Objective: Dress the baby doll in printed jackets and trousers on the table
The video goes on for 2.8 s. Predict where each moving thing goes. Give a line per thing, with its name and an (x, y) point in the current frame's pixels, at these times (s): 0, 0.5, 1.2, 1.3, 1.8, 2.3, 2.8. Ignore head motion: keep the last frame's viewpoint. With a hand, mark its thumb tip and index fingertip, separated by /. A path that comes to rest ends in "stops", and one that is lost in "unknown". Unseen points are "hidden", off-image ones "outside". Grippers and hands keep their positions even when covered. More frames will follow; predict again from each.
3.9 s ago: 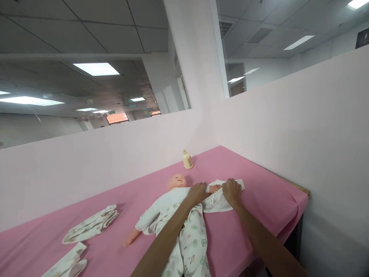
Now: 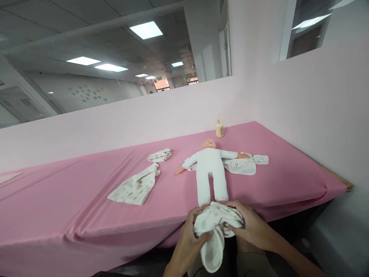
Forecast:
green-printed baby trousers: (216, 225) (224, 243) (226, 198) (241, 218) (236, 219) (236, 262) (241, 264)
left hand: (212, 228)/(205, 209) (183, 250)/(190, 214) (224, 148)/(224, 143) (227, 156)/(231, 147) (238, 250)/(222, 185) (221, 258)/(230, 229) (234, 247)/(243, 239)
right hand: (229, 227)/(221, 206) (279, 272)/(241, 215) (229, 164)/(229, 146) (222, 196)/(225, 162) (252, 169)/(249, 143) (264, 177)/(261, 166) outside/(236, 234)

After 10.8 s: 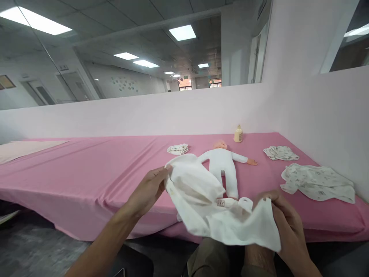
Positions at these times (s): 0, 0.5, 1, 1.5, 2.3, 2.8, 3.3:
yellow-printed baby jacket: (213, 208) outside outside (238, 273) (204, 235) (178, 224) (188, 176)
left hand: (173, 166)/(169, 182) (154, 275)/outside unknown

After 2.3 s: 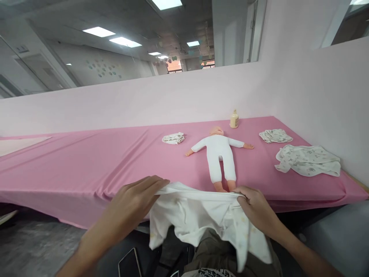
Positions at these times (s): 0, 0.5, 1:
yellow-printed baby jacket: (205, 215) (179, 209) (185, 163)
right hand: (240, 196)/(230, 198) (238, 175)/(247, 189) (212, 140)/(210, 141)

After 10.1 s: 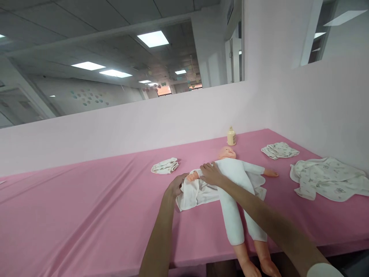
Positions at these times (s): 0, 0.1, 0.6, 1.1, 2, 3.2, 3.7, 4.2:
baby doll with white body: (234, 176) (233, 176) (233, 176) (233, 177) (233, 179) (229, 183) (227, 181) (224, 183)
yellow-printed baby jacket: (199, 194) (198, 193) (201, 190) (204, 179) (206, 190) (200, 179) hidden hidden
left hand: (192, 173)/(190, 177) (187, 171)/(184, 174) (207, 172)/(205, 166) (214, 192)/(216, 187) (218, 174)/(218, 175) (245, 171)/(246, 168) (263, 173)/(262, 165) (261, 168)/(254, 169)
right hand: (201, 176)/(201, 170) (200, 175)/(201, 170) (201, 171)/(199, 163) unknown

